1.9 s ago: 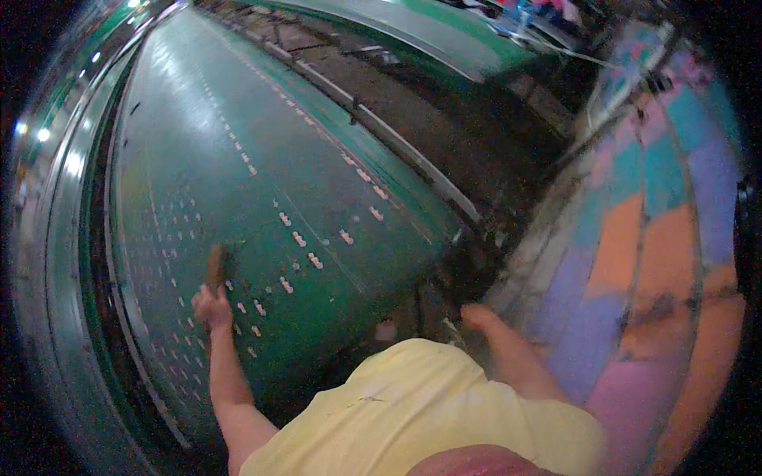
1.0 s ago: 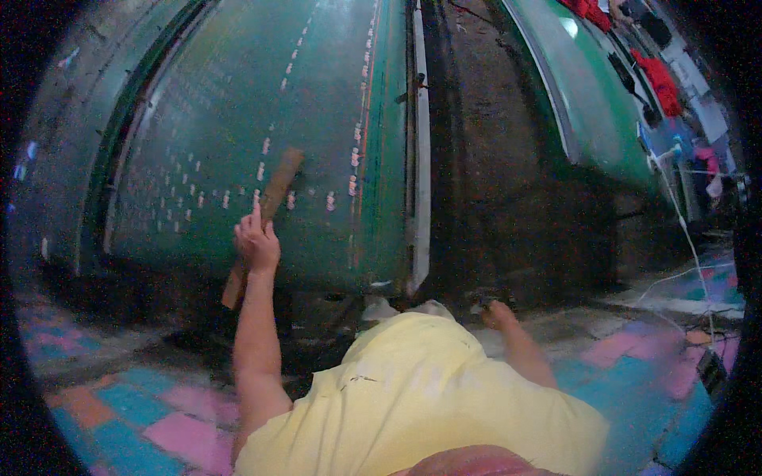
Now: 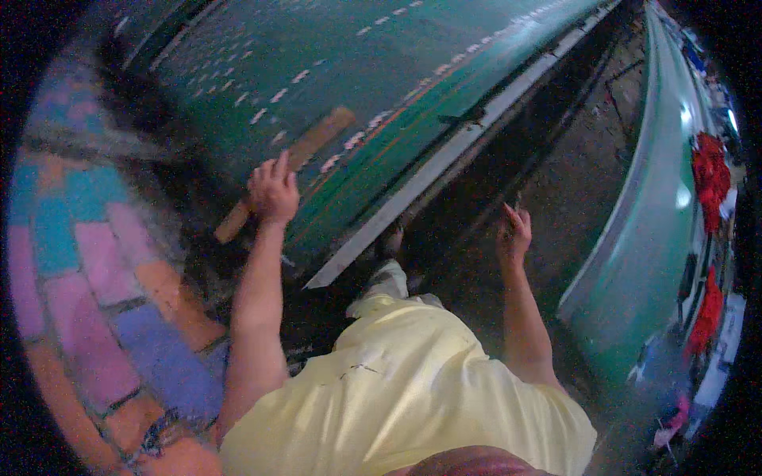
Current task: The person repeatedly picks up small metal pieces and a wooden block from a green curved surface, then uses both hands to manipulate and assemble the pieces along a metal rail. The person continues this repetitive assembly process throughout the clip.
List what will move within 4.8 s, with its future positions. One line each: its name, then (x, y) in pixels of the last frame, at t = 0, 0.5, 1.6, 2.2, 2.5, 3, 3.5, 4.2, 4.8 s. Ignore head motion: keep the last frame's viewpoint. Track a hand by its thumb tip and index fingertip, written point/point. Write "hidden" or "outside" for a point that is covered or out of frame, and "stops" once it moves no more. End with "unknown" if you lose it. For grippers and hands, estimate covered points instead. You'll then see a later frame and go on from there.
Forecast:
long wooden stick: (283, 170) (280, 165) (264, 126) stops
metal T-handle socket wrench: (514, 217) (489, 124) (436, 147) (462, 147) (468, 186) (446, 186) (446, 191) (446, 182) (451, 193)
small metal rail clamp: (469, 118) (478, 126) (437, 153) (434, 157) (434, 166) stops
left hand: (291, 174)/(285, 150) (284, 169)/(276, 146) (400, 185)/(394, 176) (428, 171)/(428, 142) (425, 166)/(437, 147) (422, 169)/(435, 143) (420, 169)/(433, 147) (421, 168)/(431, 153) (421, 172)/(428, 161)
right hand: (501, 221)/(507, 204) (474, 130)/(479, 116) (437, 165)/(426, 153) (456, 159)/(448, 135) (470, 187)/(459, 171) (452, 193)/(444, 178) (445, 188)/(442, 192) (452, 191)/(447, 176) (441, 191)/(445, 192)

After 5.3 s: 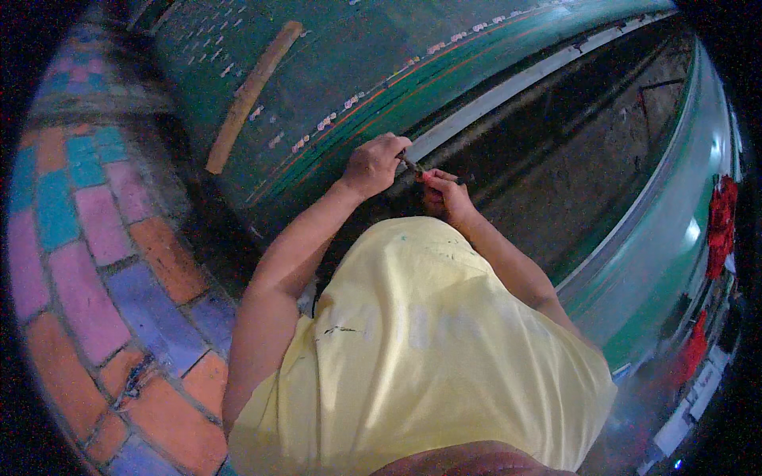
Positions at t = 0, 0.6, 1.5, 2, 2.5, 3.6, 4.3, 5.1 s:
long wooden stick: (250, 93) (250, 93) (250, 93) (308, 70) (495, 90) (491, 90) (502, 84) (512, 71)
metal T-handle socket wrench: (425, 174) (476, 130) (496, 139) (559, 112) (578, 57) (567, 61) (547, 64) (544, 98)
small metal rail clamp: hidden hidden (590, 43) (590, 43) (580, 47) (569, 48) (554, 58) (549, 73)
left hand: (398, 158)/(406, 141) (394, 162)/(386, 151) (313, 114)/(306, 102) (310, 87)/(294, 77) (491, 110)/(478, 87) (473, 120)/(463, 96) (481, 116)/(469, 89) (529, 71)/(535, 62)
right hand: (425, 174)/(422, 176) (455, 127)/(453, 111) (474, 144)/(471, 141) (542, 107)/(542, 95) (567, 53)/(572, 49) (554, 62)/(552, 47) (544, 74)/(535, 58) (547, 106)/(546, 88)

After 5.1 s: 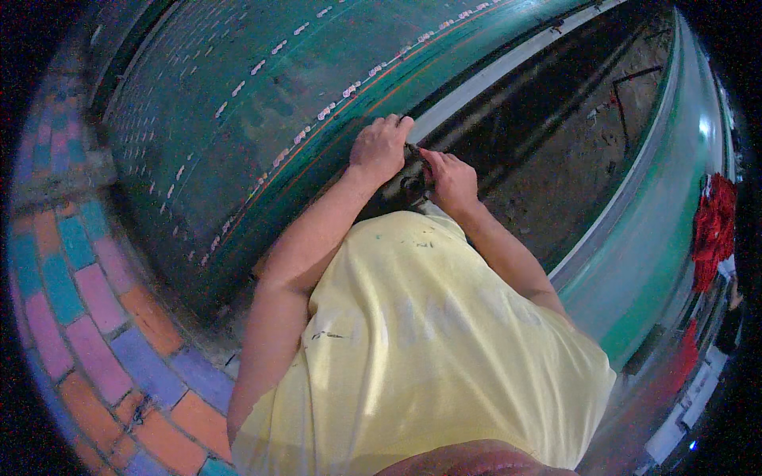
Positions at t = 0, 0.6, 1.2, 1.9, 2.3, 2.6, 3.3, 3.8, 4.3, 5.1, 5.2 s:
long wooden stick: (319, 200) (319, 200) (319, 200) (319, 200) (319, 200) (319, 200) (327, 190) (326, 187) (334, 168) (400, 50) (398, 53)
metal T-handle socket wrench: (423, 163) (431, 167) (431, 170) (423, 172) (425, 174) (426, 162) (445, 138) (443, 143) (470, 154) (572, 47) (572, 43)
left hand: (397, 139)/(404, 125) (399, 134)/(401, 128) (395, 139)/(400, 127) (397, 149)/(404, 132) (397, 154)/(405, 135) (395, 154)/(403, 133) (385, 172)/(366, 155) (386, 179)/(367, 161) (375, 178)/(362, 155) (420, 65)/(414, 35) (411, 67)/(402, 40)
right hand: (429, 171)/(424, 152) (422, 163)/(419, 162) (428, 169)/(428, 159) (416, 170)/(421, 160) (419, 167)/(421, 173) (419, 160)/(420, 167) (439, 141)/(437, 136) (422, 152)/(421, 160) (458, 156)/(453, 161) (558, 49)/(564, 36) (555, 44)/(560, 31)

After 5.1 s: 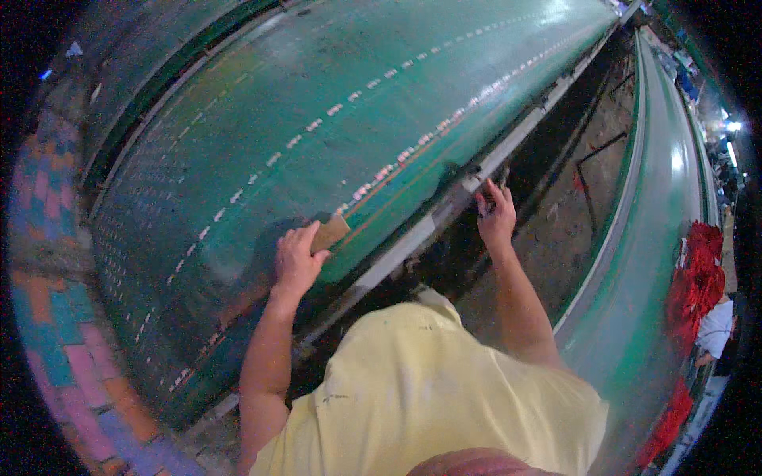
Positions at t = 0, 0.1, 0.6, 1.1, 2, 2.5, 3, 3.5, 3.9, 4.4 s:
long wooden stick: (283, 269) (291, 260) (361, 234) (375, 257) (369, 267) (357, 274) stops
metal T-handle socket wrench: (497, 193) (500, 182) (501, 165) (465, 188) (440, 204) (464, 220) (447, 237) stops
small metal rail clamp: (474, 174) (474, 174) (494, 164) (457, 193) (435, 214) (433, 217) (435, 223) (439, 222) (437, 225) (433, 226)
left hand: (323, 254)/(314, 224) (318, 252)/(308, 225) (373, 242)/(359, 219) (400, 253)/(384, 232) (396, 264)/(383, 233) (426, 228)/(431, 193) (424, 221)/(431, 205) (431, 210)/(431, 204) (429, 213)/(429, 208) (426, 218)/(428, 210)
right hand: (480, 198)/(487, 180) (479, 189)/(487, 170) (487, 161)/(489, 152) (454, 206)/(447, 184) (439, 224)/(427, 208) (455, 228)/(451, 203) (451, 243)/(447, 228) (456, 235)/(454, 222) (445, 233)/(442, 236) (449, 233)/(443, 237)

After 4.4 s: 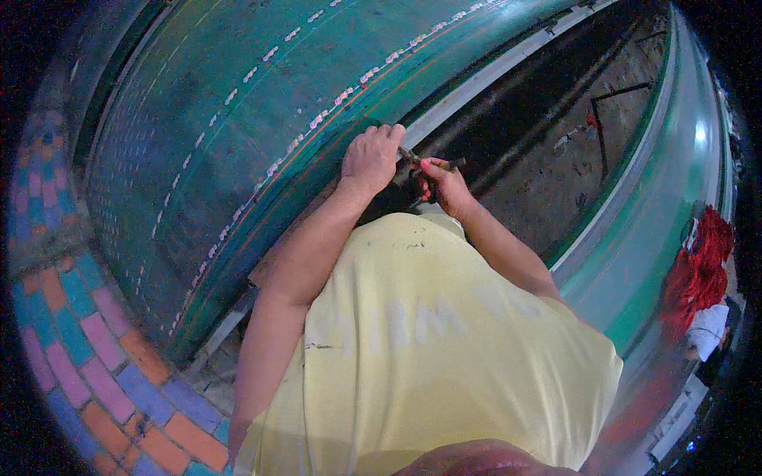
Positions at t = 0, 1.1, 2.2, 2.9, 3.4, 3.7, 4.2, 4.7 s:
metal T-handle socket wrench: (426, 167) (417, 170) (422, 173) (427, 171) (424, 163) (447, 171) (426, 151) (463, 150)
small metal rail clamp: (400, 155) (398, 154) (400, 156) (400, 155) (397, 140) stops
left hand: (392, 145)/(395, 136) (391, 148)/(392, 138) (392, 153)/(399, 134) (394, 158)/(401, 137) (373, 176)/(356, 162) (366, 189)/(348, 171) (366, 188)/(346, 172) (346, 187)/(328, 156)
right hand: (423, 162)/(417, 166) (416, 163)/(404, 170) (413, 169)/(417, 161) (415, 171)/(417, 177) (414, 165)/(418, 171) (438, 168)/(442, 159) (419, 151)/(420, 156) (458, 148)/(450, 159)

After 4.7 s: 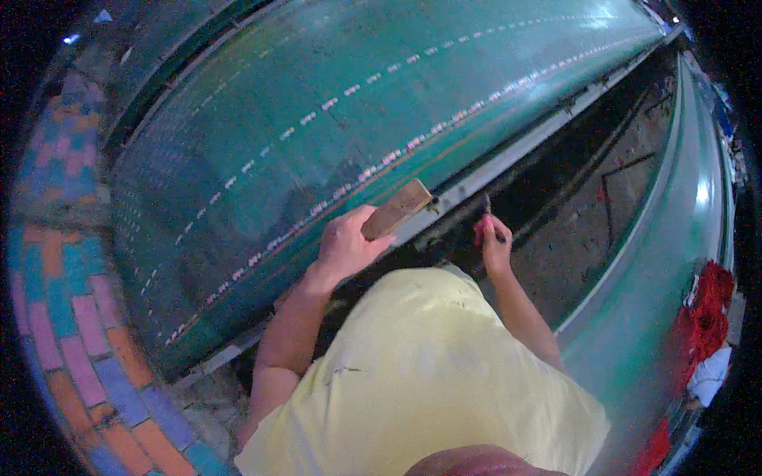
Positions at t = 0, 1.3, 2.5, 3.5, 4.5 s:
long wooden stick: (345, 252) (392, 121) (506, 2) outside (480, 56)
metal T-handle socket wrench: (488, 219) (478, 94) (477, 100) stops
small dark metal piece: hidden outside outside outside (454, 98)
small dark metal piece: hidden outside outside outside (500, 53)
left hand: (384, 238)/(373, 207) (387, 116)/(383, 118) (397, 128)/(373, 122) (416, 126)/(387, 124) (400, 117)/(378, 113)
right hand: (485, 216)/(476, 226) (485, 110)/(478, 95) (506, 26)/(510, 21) outside (519, 55)/(506, 50)

